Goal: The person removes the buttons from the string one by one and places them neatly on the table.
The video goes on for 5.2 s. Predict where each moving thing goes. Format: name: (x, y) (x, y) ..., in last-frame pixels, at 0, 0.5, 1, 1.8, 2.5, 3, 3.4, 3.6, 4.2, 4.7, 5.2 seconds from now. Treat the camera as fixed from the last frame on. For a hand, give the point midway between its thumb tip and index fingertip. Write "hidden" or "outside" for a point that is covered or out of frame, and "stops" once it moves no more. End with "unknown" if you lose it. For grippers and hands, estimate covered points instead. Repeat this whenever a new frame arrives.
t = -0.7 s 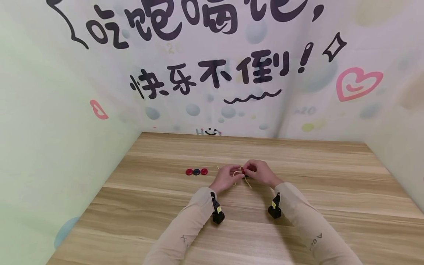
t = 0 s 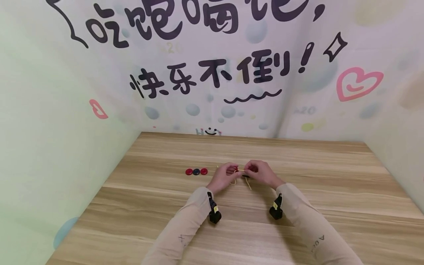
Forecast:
red button: (237, 169) (226, 166) (213, 163) (199, 170) (184, 167) (181, 171) stops
black button: (246, 177) (249, 177) (252, 177) (256, 178) (259, 178) (259, 178) (258, 178) (257, 178) (252, 178) (247, 179) (247, 179)
yellow string: (240, 171) (237, 169) (232, 168) (230, 171) (234, 177) (234, 178) (234, 178) (234, 178) (236, 178) (245, 173) (238, 179)
left hand: (239, 169) (228, 166) (215, 164) (201, 171) (186, 167) (184, 170) (184, 170) (185, 166) (223, 165) (243, 170) (243, 173)
right hand: (244, 171) (248, 172) (251, 172) (255, 173) (258, 173) (257, 173) (257, 173) (256, 173) (250, 173) (245, 173) (243, 173)

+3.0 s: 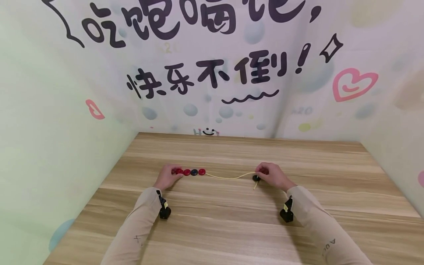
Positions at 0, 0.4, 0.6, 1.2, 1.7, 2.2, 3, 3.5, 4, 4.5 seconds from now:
black button: (256, 178) (256, 178) (255, 178) (250, 178) (245, 179) (245, 179) (243, 178) (240, 171) (244, 172) (240, 169)
yellow string: (232, 178) (232, 178) (231, 179) (234, 178) (243, 174) (236, 179) stops
left hand: (182, 171) (181, 170) (183, 166) (221, 165) (241, 170) (241, 173) (240, 173) (240, 167) (238, 169) (241, 170)
right hand: (255, 173) (255, 173) (254, 173) (247, 173) (243, 173) (241, 173) (242, 173) (245, 177) (243, 172) (241, 171)

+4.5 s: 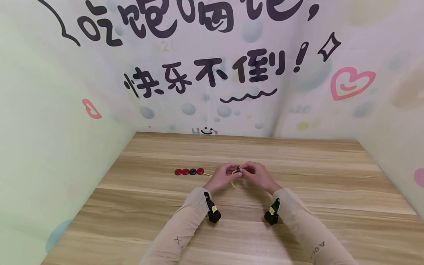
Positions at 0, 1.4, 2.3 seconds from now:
black button: (239, 169) (204, 167) (178, 167)
yellow string: (233, 179) (234, 171) (244, 177)
left hand: (240, 169) (206, 168) (180, 166)
right hand: (239, 170) (264, 175) (281, 178)

